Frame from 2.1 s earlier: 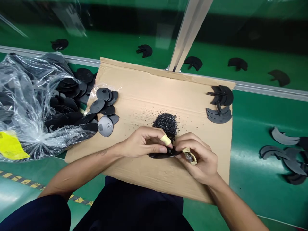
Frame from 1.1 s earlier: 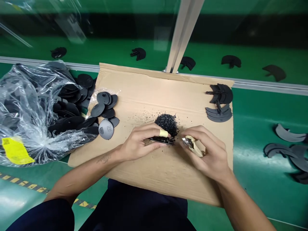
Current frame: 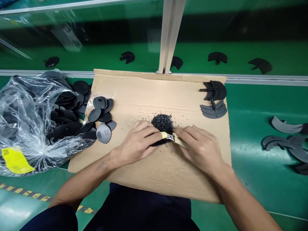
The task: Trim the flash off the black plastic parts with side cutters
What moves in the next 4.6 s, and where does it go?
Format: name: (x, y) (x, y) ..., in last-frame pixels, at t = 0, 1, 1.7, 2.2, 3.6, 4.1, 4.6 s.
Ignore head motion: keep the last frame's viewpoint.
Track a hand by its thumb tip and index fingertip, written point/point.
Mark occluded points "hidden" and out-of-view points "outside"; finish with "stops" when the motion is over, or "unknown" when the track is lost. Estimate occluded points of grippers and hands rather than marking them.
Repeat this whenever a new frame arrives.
yellow-handled side cutters: (177, 139) (184, 164) (180, 143) (180, 143) (187, 152) (187, 137) (189, 133)
black oval plastic assembly: (161, 141) (165, 143) (164, 147) (164, 146) (165, 150) (100, 53) (78, 56)
black crescent plastic part: (128, 57) (128, 57) (128, 57) (128, 57) (128, 57) (128, 57) (108, 38)
left hand: (158, 139)/(165, 136) (154, 138)/(164, 135) (156, 142)/(166, 138) (158, 142)/(165, 138) (158, 139)/(165, 141) (95, 53)/(101, 54) (110, 54)/(107, 55)
right hand: (179, 135)/(174, 132) (179, 150)/(175, 149) (179, 137)/(174, 134) (178, 137)/(175, 134) (184, 144)/(177, 147) (186, 135)/(180, 128) (192, 130)/(182, 124)

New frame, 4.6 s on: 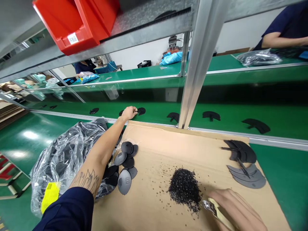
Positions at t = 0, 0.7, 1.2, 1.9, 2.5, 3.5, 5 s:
yellow-handled side cutters: (214, 209) outside (224, 219) (226, 217) (227, 223) outside outside
black crescent plastic part: (141, 111) (181, 216) (200, 204) (198, 213) (196, 211) (184, 226) (177, 223)
black oval plastic disc: (120, 158) (120, 158) (116, 156) (199, 216) (198, 216) outside (177, 226)
left hand: (137, 111)/(135, 111) (169, 209)/(170, 214) (117, 155)/(116, 152) (196, 202)/(196, 190) (196, 201)/(194, 195) outside/(198, 219) (183, 226)/(185, 218)
right hand: (216, 204)/(203, 193) (202, 227)/(193, 227) (204, 213)/(201, 203) (210, 220)/(203, 208) (210, 226)/(199, 202) outside (198, 221)/(193, 212)

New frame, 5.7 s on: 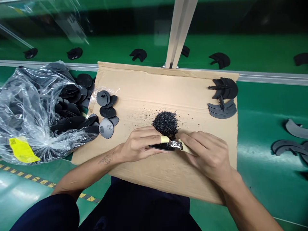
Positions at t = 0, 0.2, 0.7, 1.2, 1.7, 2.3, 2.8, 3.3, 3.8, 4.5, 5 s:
yellow-handled side cutters: (182, 146) (182, 143) (183, 139) (179, 156) (191, 139) (183, 144) (183, 144) (182, 144) (182, 147) (195, 143) (195, 143)
black crescent plastic part: (163, 146) (160, 143) (161, 140) (166, 143) (166, 142) (167, 148) (166, 147) (166, 147) (166, 148) (168, 138) (156, 124)
black oval plastic disc: (162, 147) (159, 144) (160, 141) (165, 143) (164, 141) (166, 149) (165, 148) (165, 148) (165, 149) (166, 138) (155, 124)
left hand: (168, 151)/(170, 143) (169, 149)/(171, 139) (168, 143)/(167, 132) (165, 144)/(168, 140) (162, 141)/(164, 135) (165, 149)/(164, 142) (163, 144)/(169, 139) (164, 144)/(170, 140) (165, 148)/(170, 140) (172, 146)/(172, 133) (151, 122)/(155, 120)
right hand: (182, 138)/(177, 137) (185, 136)/(179, 135) (183, 135)/(179, 130) (182, 144)/(175, 145) (189, 134)/(183, 131) (183, 136)/(178, 135) (183, 136)/(178, 134) (184, 137)/(180, 134) (186, 138)/(178, 137) (182, 142)/(180, 136) unknown

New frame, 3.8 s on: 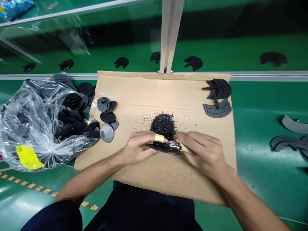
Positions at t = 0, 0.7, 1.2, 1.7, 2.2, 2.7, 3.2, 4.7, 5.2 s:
yellow-handled side cutters: (179, 146) (190, 142) (190, 142) (190, 142) (187, 140) (180, 157) (201, 137) hidden hidden
black crescent plastic part: (164, 148) (159, 143) (142, 129) (99, 59) (76, 60) stops
black crescent plastic part: (121, 62) (121, 62) (121, 62) (121, 62) (118, 50) (161, 140) (179, 130) (176, 129) (165, 126)
black oval plastic disc: (163, 150) (158, 143) (141, 129) (99, 59) (76, 60) stops
black oval plastic disc: (103, 105) (103, 105) (103, 105) (103, 105) (103, 105) (103, 105) (105, 96) (164, 130) (156, 130)
left hand: (163, 148)/(166, 140) (169, 146)/(169, 133) (148, 123)/(151, 122) (99, 56)/(99, 57) (113, 53)/(116, 52) (149, 138)/(155, 135) (103, 98)/(109, 96) (169, 129)/(165, 113) (167, 133)/(168, 125)

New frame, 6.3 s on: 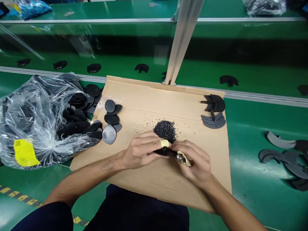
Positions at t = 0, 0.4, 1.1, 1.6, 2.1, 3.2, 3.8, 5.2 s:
yellow-handled side cutters: (183, 158) (187, 158) (179, 149) (181, 148) (179, 151) (180, 150) (187, 145) (183, 148)
black crescent plastic part: (166, 152) (166, 150) (161, 147) (162, 146) (165, 150) (168, 152) (167, 146) hidden
black oval plastic disc: (164, 152) (164, 150) (160, 148) (162, 147) (165, 151) (167, 153) (166, 146) hidden
left hand: (167, 151)/(173, 145) (170, 153)/(174, 142) (168, 153)/(171, 145) (169, 151)/(173, 140) (165, 149)/(166, 145) (163, 148)/(170, 145) (165, 145)/(169, 140) unknown
right hand: (176, 152)/(171, 151) (177, 153)/(173, 149) (177, 145)/(172, 139) (182, 143)/(175, 142) (173, 150)/(171, 146) (182, 142)/(176, 140) (179, 144)/(177, 138) (189, 142)/(181, 139)

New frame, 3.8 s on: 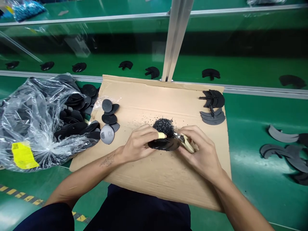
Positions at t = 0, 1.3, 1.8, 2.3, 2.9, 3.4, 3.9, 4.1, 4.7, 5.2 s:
yellow-handled side cutters: (185, 142) (180, 145) (182, 144) (187, 147) (202, 143) (197, 142) (187, 140) (185, 139) (187, 142) (182, 147)
black crescent plastic part: (164, 144) hidden hidden (89, 66) stops
black crescent plastic part: (126, 65) (126, 65) (124, 59) (170, 88) (183, 140) (175, 144) (171, 141) (168, 141) (167, 140) (163, 141)
black oval plastic disc: (162, 144) hidden hidden (89, 66) stops
black oval plastic disc: (107, 105) (107, 105) (107, 105) (106, 104) (106, 103) (156, 143) (163, 139) (162, 138) (161, 138) (160, 142)
right hand: (176, 141)/(174, 135) (187, 139)/(178, 136) (188, 138)/(178, 135) (186, 138)/(185, 128) (186, 136)/(184, 132) (180, 137)/(186, 145) (172, 138)/(175, 142) (170, 138)/(172, 140) (170, 139)/(171, 138) (170, 142)/(168, 140)

